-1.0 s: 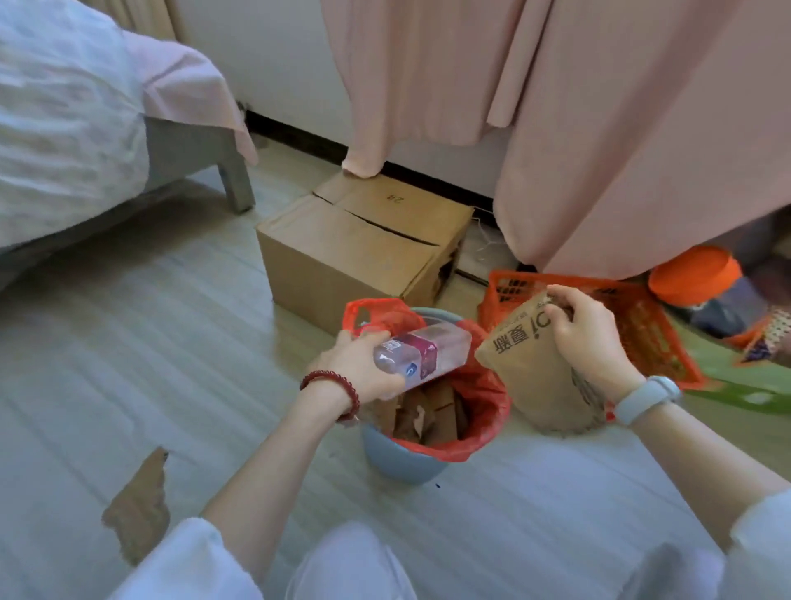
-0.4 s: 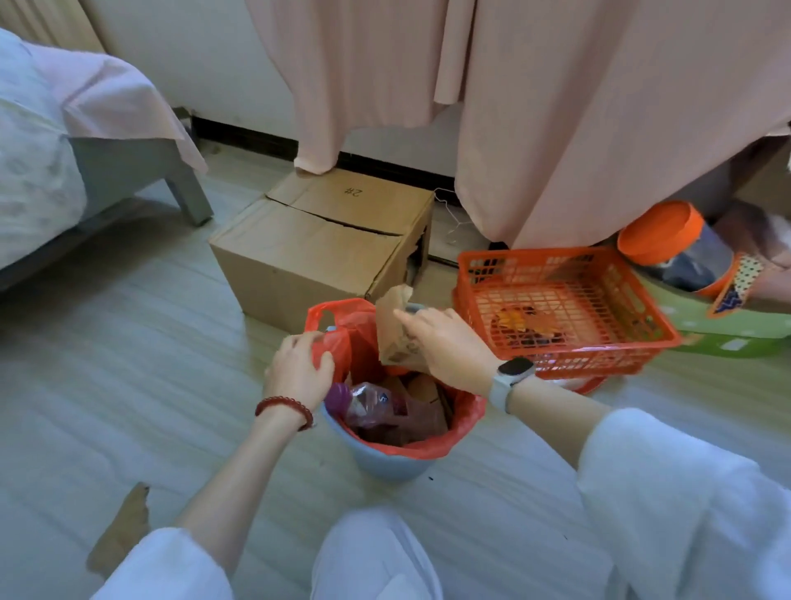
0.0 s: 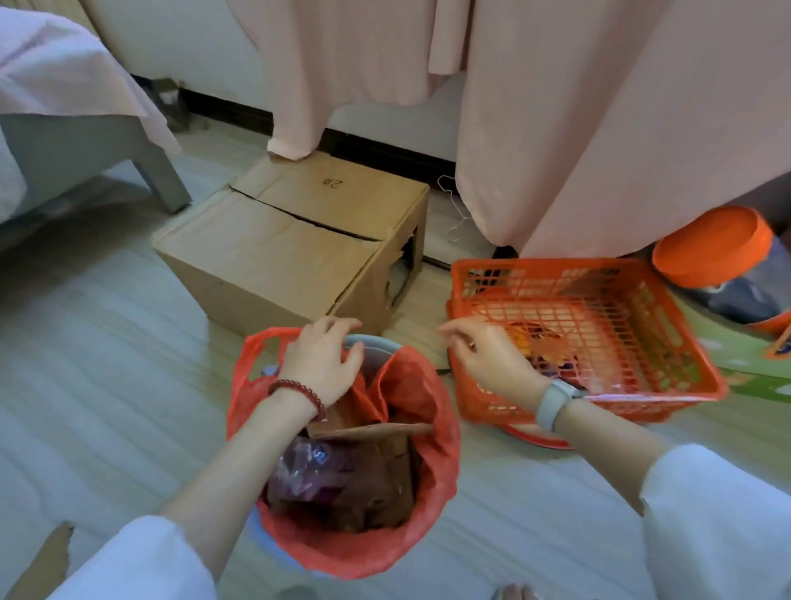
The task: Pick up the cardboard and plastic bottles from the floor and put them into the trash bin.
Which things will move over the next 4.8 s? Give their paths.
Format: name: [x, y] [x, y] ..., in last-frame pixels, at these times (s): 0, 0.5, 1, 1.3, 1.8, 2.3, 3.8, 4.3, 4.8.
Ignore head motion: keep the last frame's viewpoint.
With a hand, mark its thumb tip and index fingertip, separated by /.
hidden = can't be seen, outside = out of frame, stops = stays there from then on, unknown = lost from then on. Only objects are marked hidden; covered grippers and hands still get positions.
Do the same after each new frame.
small torn brown cardboard scrap: [45, 567] [45, 567] [45, 567] [45, 567] [45, 567] [29, 591] hidden hidden hidden
dark gray scrap: hidden [391, 348] [398, 339] [336, 323] hidden hidden hidden hidden hidden
blue trash bin with red liner: [349, 455] [349, 455] [349, 455] [349, 455] [349, 455] [349, 455] [331, 469] [299, 530] hidden
left hand: [364, 340]/[363, 320] [365, 342]/[355, 358] [357, 343]/[349, 355] [286, 351]/[287, 340] outside outside [257, 421]/[231, 382] [144, 518]/[147, 483] unknown
right hand: [456, 334]/[439, 328] [410, 358]/[407, 354] [391, 324]/[394, 325] [354, 341]/[370, 352] [49, 555]/[48, 538] outside [380, 407]/[389, 359] [405, 459]/[393, 429] unknown

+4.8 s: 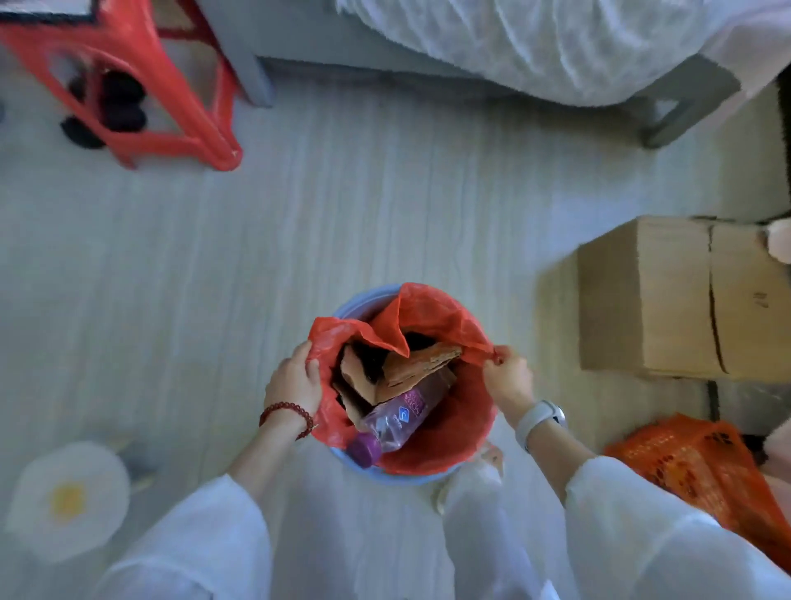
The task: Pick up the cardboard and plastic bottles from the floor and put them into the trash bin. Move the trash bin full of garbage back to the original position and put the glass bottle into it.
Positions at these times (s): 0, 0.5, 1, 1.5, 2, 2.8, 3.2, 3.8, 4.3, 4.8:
blue trash bin with red liner: [402, 381] outside outside outside outside stops
left hand: [320, 357]/[314, 338] outside outside outside outside outside outside outside outside outside
right hand: [497, 366]/[488, 357] [29, 222]/[40, 208] outside outside outside outside outside outside outside outside

